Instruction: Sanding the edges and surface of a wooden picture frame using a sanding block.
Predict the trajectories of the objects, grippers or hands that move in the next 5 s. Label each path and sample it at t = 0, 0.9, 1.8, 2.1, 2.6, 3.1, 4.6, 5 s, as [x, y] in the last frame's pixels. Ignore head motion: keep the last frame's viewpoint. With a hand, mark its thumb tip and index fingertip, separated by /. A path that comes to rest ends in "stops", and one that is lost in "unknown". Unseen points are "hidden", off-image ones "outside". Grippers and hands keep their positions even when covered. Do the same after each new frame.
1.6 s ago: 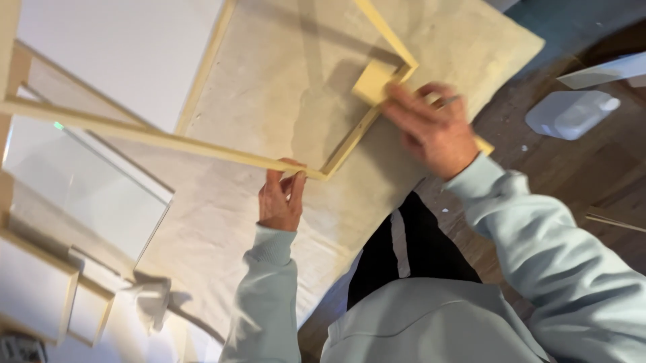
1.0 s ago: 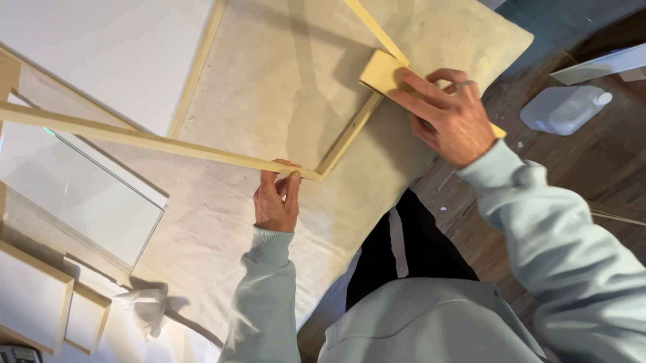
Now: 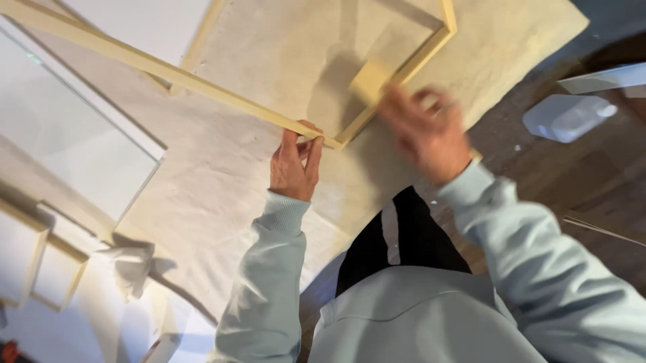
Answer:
light wooden picture frame: [262, 35] [334, 103] [338, 103] [335, 100] [306, 85] [291, 60] [409, 121] [398, 120]
long wooden sanding block: [414, 116] [395, 122] [374, 149] [375, 151] [455, 135] [513, 181] [386, 141] [383, 155]
left hand: [323, 143]/[314, 128] [327, 139]/[308, 131] [330, 137]/[310, 128] [326, 138]/[309, 132] [327, 159]/[313, 141] [334, 156]/[326, 139] [348, 197]/[330, 172] [340, 186]/[332, 174]
right hand: [415, 125]/[390, 98] [392, 145]/[371, 128] [376, 163]/[358, 149] [381, 164]/[357, 146] [446, 159]/[431, 137] [498, 199]/[505, 175] [373, 157]/[363, 138] [382, 165]/[375, 150]

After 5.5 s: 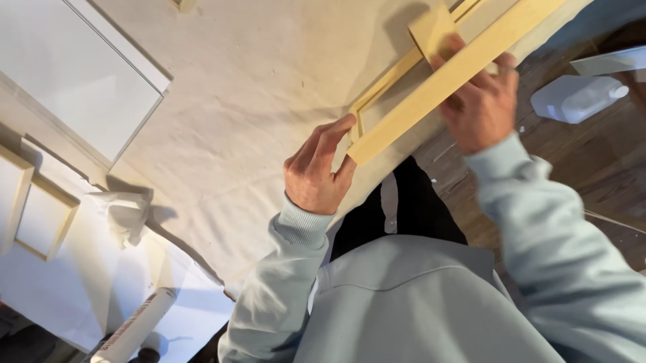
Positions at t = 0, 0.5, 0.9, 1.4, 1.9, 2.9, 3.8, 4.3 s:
light wooden picture frame: [444, 61] [464, 49] [461, 43] [484, 34] [494, 41] [481, 39] [475, 34] [473, 44]
long wooden sanding block: [454, 69] [420, 122] [497, 50] [476, 76] outside [548, 30] [555, 26] [565, 10]
left hand: [354, 139]/[354, 122] [352, 144]/[351, 125] [348, 149]/[348, 119] [351, 144]/[347, 123] [347, 151]/[342, 134] [335, 157]/[328, 139] [332, 161]/[327, 137] [329, 167]/[326, 145]
right hand: [432, 99]/[435, 96] [403, 123]/[404, 123] [472, 74]/[463, 53] [463, 76]/[458, 54] [526, 10]/outside [539, 37]/[533, 17] [544, 36]/[535, 15] [543, 22]/outside

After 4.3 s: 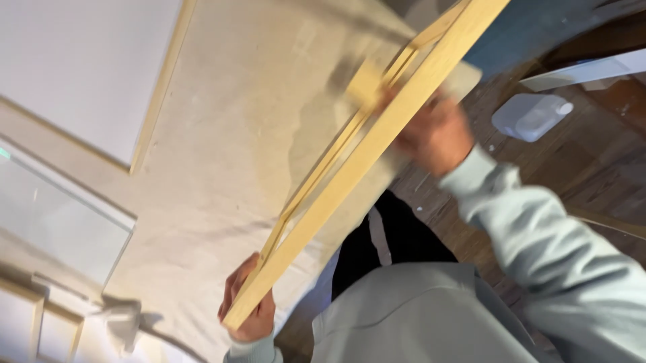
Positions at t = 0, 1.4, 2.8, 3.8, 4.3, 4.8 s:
light wooden picture frame: [361, 143] [356, 139] [357, 139] [354, 147] [353, 154] [348, 163]
long wooden sanding block: [412, 117] [419, 86] [435, 81] [435, 92] [440, 100] [426, 122]
left hand: [267, 270]/[254, 260] [364, 164]/[342, 135] [361, 161]/[339, 133] [358, 167]/[340, 134] [351, 171]/[344, 136] [355, 174]/[343, 141]
right hand: [403, 124]/[390, 104] [392, 103]/[381, 81] [408, 97]/[396, 82] [391, 110]/[383, 86] [398, 115]/[391, 88] [394, 137]/[387, 108]

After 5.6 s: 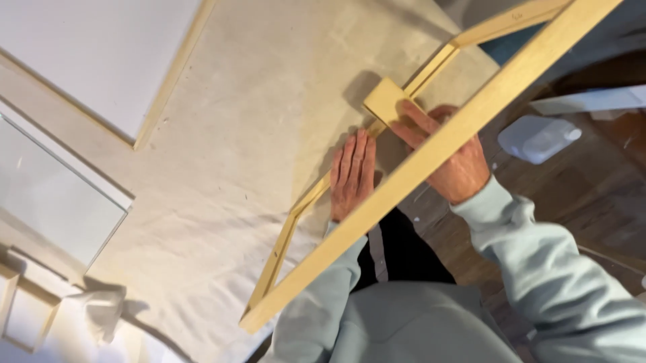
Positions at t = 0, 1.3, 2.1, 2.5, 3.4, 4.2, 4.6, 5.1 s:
light wooden picture frame: [404, 146] [389, 159] [321, 151] [319, 161] [319, 161] [296, 139] [302, 121] [321, 96]
long wooden sanding block: [419, 133] [386, 157] [368, 190] [355, 194] [348, 198] [372, 184] [403, 138] [380, 158]
left hand: [370, 169]/[374, 140] [315, 226]/[301, 210] [307, 204]/[296, 193] [295, 193]/[285, 179] [296, 190]/[284, 176] [285, 190]/[272, 175] [277, 192]/[266, 178] [280, 199]/[270, 184]
right hand: [416, 134]/[399, 120] [383, 163]/[399, 145] [361, 198]/[343, 188] [352, 206]/[339, 198] [354, 210]/[334, 200] [366, 192]/[348, 181] [393, 158]/[378, 143] [376, 163]/[361, 149]

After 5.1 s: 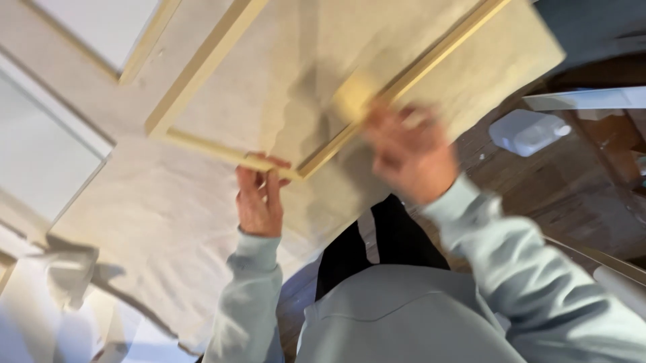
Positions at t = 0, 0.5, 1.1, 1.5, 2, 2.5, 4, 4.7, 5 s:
light wooden picture frame: [333, 55] [334, 56] [339, 57] [335, 56] [334, 63] [337, 56] [323, 65] stops
long wooden sanding block: [392, 131] [429, 142] [406, 132] [450, 122] [497, 71] [516, 75] [522, 104] [493, 76] [480, 90]
left hand: [274, 171]/[264, 152] [270, 175]/[260, 158] [270, 178]/[261, 164] [268, 180]/[257, 165] [265, 182]/[258, 171] [266, 181]/[264, 166] [264, 183]/[255, 167] [267, 185]/[263, 169] [265, 186]/[261, 171]
right hand: [386, 137]/[373, 119] [409, 149]/[393, 131] [396, 133]/[385, 116] [435, 125]/[425, 104] [468, 85]/[460, 62] [490, 90]/[477, 61] [506, 113]/[501, 84] [482, 83]/[470, 56] [465, 97]/[453, 68]

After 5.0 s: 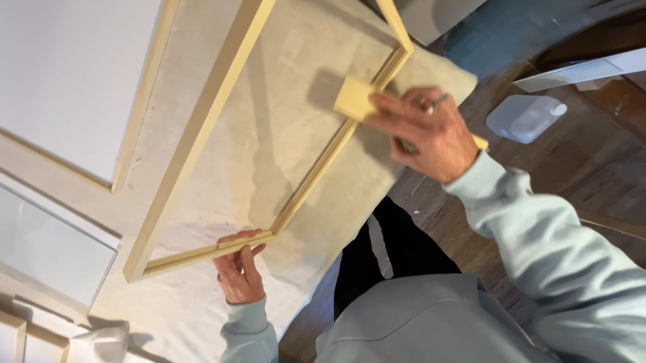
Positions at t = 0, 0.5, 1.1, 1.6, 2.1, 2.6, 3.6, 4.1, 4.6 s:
light wooden picture frame: [273, 126] [287, 119] [273, 152] [276, 160] [270, 145] [341, 165] [381, 176] [380, 167] [377, 163]
long wooden sanding block: [409, 119] [414, 92] [351, 197] [318, 235] [424, 195] [423, 252] [450, 182] [455, 162] [460, 152]
left hand: [247, 245]/[240, 233] [251, 239]/[245, 231] [262, 232]/[249, 224] [269, 237]/[256, 226] [257, 241]/[248, 227] [280, 281]/[279, 265] [448, 169]/[471, 122] [445, 159]/[466, 118] [442, 153]/[464, 113]
right hand: [402, 126]/[375, 109] [407, 117]/[383, 98] [348, 204]/[326, 197] [320, 235]/[302, 231] [411, 200]/[417, 193] [427, 255]/[443, 229] [449, 188]/[473, 162] [444, 178]/[469, 150] [450, 165]/[479, 139]

